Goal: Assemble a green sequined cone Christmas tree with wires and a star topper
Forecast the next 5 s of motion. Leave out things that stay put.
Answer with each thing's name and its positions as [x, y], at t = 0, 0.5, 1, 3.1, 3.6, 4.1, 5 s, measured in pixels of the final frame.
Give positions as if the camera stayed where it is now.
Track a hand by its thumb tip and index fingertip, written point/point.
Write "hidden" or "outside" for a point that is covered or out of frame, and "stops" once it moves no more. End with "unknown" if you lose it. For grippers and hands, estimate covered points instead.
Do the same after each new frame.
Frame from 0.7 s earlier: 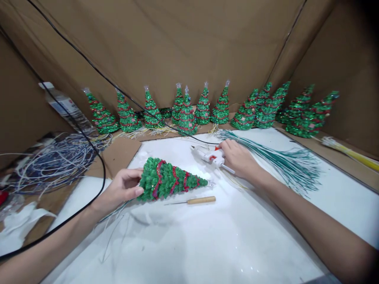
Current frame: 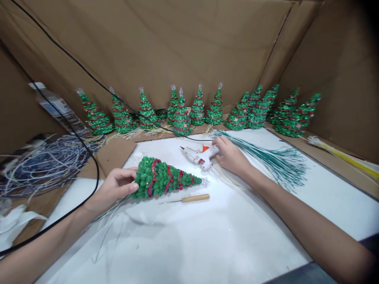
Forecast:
green sequined cone tree: [161, 178] [160, 178] [156, 180] hidden hidden [152, 181] [151, 181]
thin yellow wire: hidden hidden [224, 174] [218, 149] [227, 146] [214, 167] [208, 167]
left hand: [141, 186]/[139, 191] [141, 181]/[138, 188] [140, 172]/[145, 178] unknown
right hand: [220, 154]/[212, 148] [216, 155]/[216, 156] [219, 162]/[221, 163] [214, 151]/[211, 152] [213, 141]/[211, 162] [214, 158]/[203, 176] [206, 156]/[204, 173]

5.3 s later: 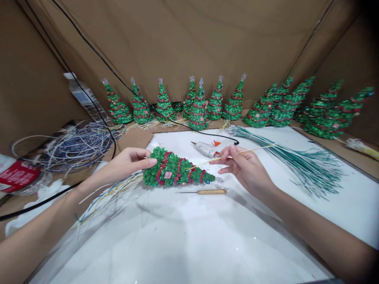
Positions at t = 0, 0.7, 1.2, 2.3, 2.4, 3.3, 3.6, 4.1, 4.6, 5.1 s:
thin yellow wire: [231, 156] [237, 159] [237, 158] [221, 171] [220, 171] [215, 174] [211, 175] [208, 175] [201, 174] [194, 175]
right hand: [229, 146]/[223, 161] [229, 151]/[225, 170] [228, 150]/[226, 169] [205, 173]/[203, 173] [204, 174]/[203, 174] [206, 170]/[208, 177] [202, 172]/[203, 178] [202, 174]/[201, 179] [202, 175]/[202, 179] [200, 176]/[198, 180]

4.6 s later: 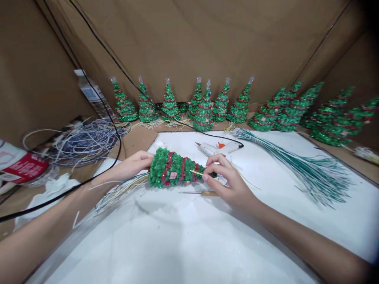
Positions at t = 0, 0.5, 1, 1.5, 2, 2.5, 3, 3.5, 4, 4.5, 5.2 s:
green sequined cone tree: [175, 170] [175, 170] [176, 170] [173, 169] [173, 170] [170, 170] [177, 169] [174, 168] [182, 169] [180, 169] [175, 171]
thin yellow wire: [205, 175] [199, 176] [201, 174] [198, 172] [197, 170] [194, 171] [194, 170] [197, 170] [187, 167] [172, 166] [168, 168]
left hand: [162, 163]/[160, 173] [163, 169]/[160, 178] [163, 167]/[158, 178] [156, 160]/[156, 171] [148, 161]/[157, 163] [141, 171]/[151, 167] [141, 162]/[147, 169] [148, 167]/[161, 166] [148, 176]/[157, 173] [142, 168]/[155, 165] [135, 167]/[149, 168]
right hand: [207, 176]/[206, 180] [205, 177]/[203, 181] [204, 174]/[205, 179] [203, 172]/[204, 178] [200, 171]/[201, 175] [198, 175]/[199, 177] [198, 176]/[197, 175] [200, 173]/[199, 174] [199, 172]/[198, 172] [198, 172]/[197, 172] [197, 170]/[194, 168]

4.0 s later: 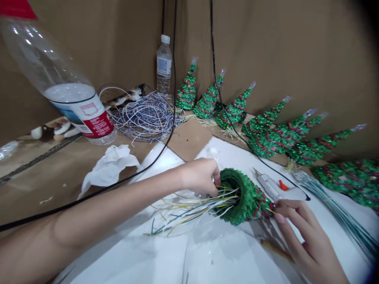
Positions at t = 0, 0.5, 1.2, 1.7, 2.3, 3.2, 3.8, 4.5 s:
green sequined cone tree: [243, 199] [242, 198] [239, 199] [244, 200] [246, 201] [233, 195] [236, 203] [234, 202]
wooden-handled awl: [268, 245] [268, 245] [268, 245] [268, 245] [268, 245] [307, 222] [310, 233] [315, 242]
thin yellow wire: [269, 211] [245, 196] [238, 195] [220, 184] hidden hidden hidden hidden
left hand: [214, 194]/[218, 192] [214, 183]/[221, 183] [201, 176]/[210, 180] [211, 179]/[207, 184] [218, 184]/[209, 188] [220, 187]/[205, 190] [228, 195]/[206, 200] [229, 202]/[206, 201]
right hand: [277, 220]/[271, 218] [277, 221]/[273, 219] [278, 219]/[275, 215] [281, 220]/[275, 213] [296, 233]/[290, 226] [336, 228]/[321, 225] [322, 231]/[309, 233] [324, 240]/[309, 240]

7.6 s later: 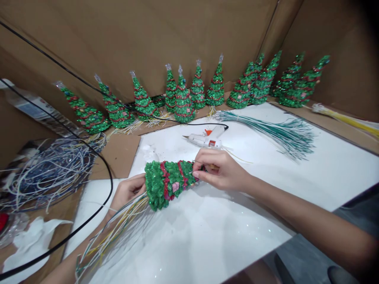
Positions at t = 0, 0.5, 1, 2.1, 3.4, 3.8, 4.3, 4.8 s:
wooden-handled awl: [213, 167] [211, 170] [214, 164] [226, 155] [210, 156] [214, 159] [213, 163] [219, 160]
left hand: [155, 182]/[149, 197] [155, 184]/[147, 198] [154, 183]/[146, 199] [148, 184]/[147, 187] [151, 190]/[154, 195] [149, 190]/[154, 193] [149, 190]/[152, 195] [149, 190]/[151, 196]
right hand: [195, 173]/[196, 175] [194, 173]/[195, 175] [198, 166]/[198, 170] [220, 142]/[209, 136] [237, 136]/[230, 145] [230, 148]/[219, 158] [231, 157]/[221, 166] [237, 154]/[227, 162]

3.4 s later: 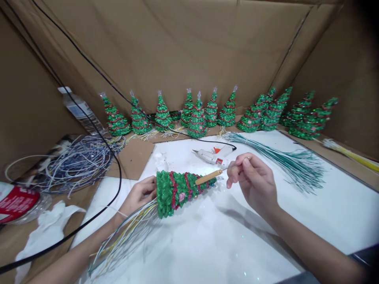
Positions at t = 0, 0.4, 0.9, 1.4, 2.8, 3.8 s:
wooden-handled awl: [218, 173] [221, 176] [220, 180] [225, 178] [223, 181] [220, 179]
right hand: [244, 159]/[237, 166] [236, 168]/[226, 175] [236, 177]/[227, 183] [242, 175]/[233, 181] [236, 178]/[226, 183] [225, 164]/[219, 176]

